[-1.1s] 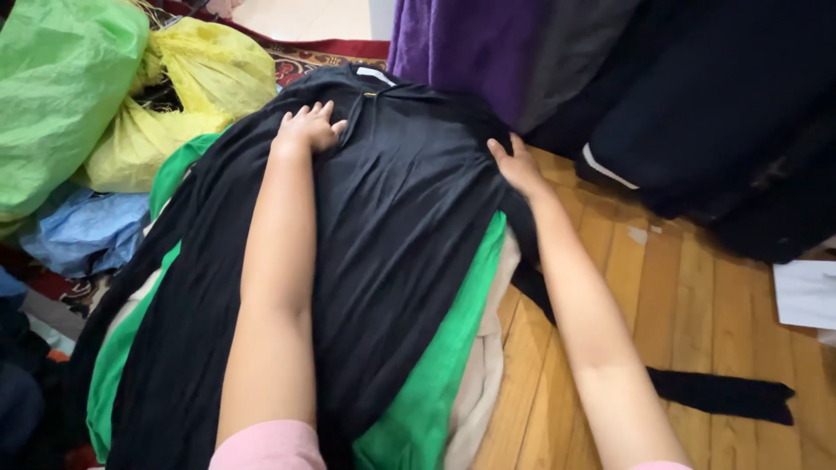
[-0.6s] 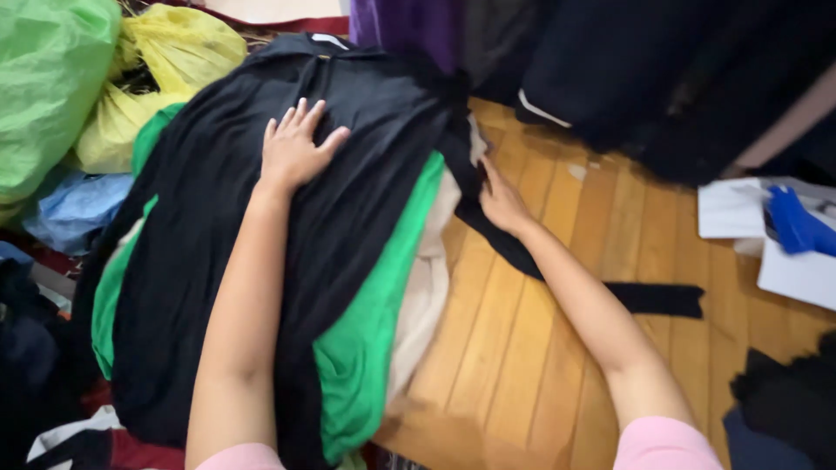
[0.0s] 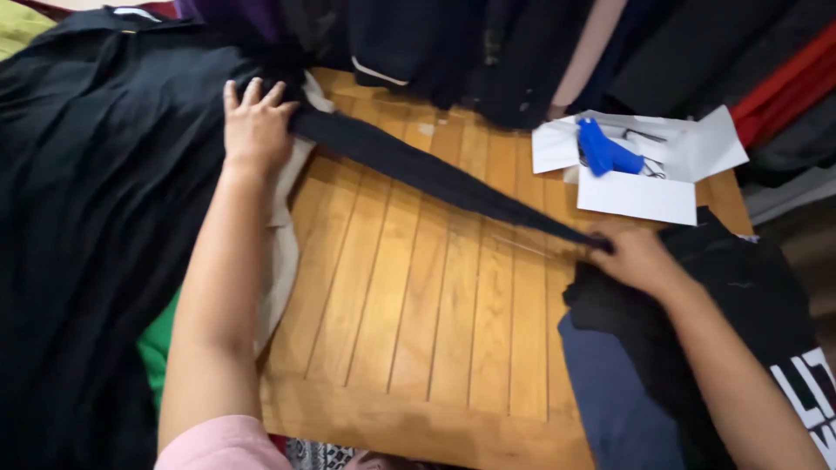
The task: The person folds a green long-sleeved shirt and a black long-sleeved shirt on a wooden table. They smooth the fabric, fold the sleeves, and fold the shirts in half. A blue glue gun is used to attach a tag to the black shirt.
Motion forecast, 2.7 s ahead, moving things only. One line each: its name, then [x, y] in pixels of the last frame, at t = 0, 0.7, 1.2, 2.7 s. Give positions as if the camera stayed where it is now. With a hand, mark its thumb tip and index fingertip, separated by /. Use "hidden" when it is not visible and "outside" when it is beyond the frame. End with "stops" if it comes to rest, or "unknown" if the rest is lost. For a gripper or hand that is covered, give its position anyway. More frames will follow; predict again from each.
black long-sleeved shirt: [104, 215] [197, 142] [188, 156] [149, 223]
left hand: [286, 123]/[299, 105] [413, 193]/[443, 180] [670, 249]/[674, 249] outside
right hand: [586, 252]/[583, 239] [679, 256]/[694, 246] [698, 255]/[707, 244] [212, 79]/[226, 85]

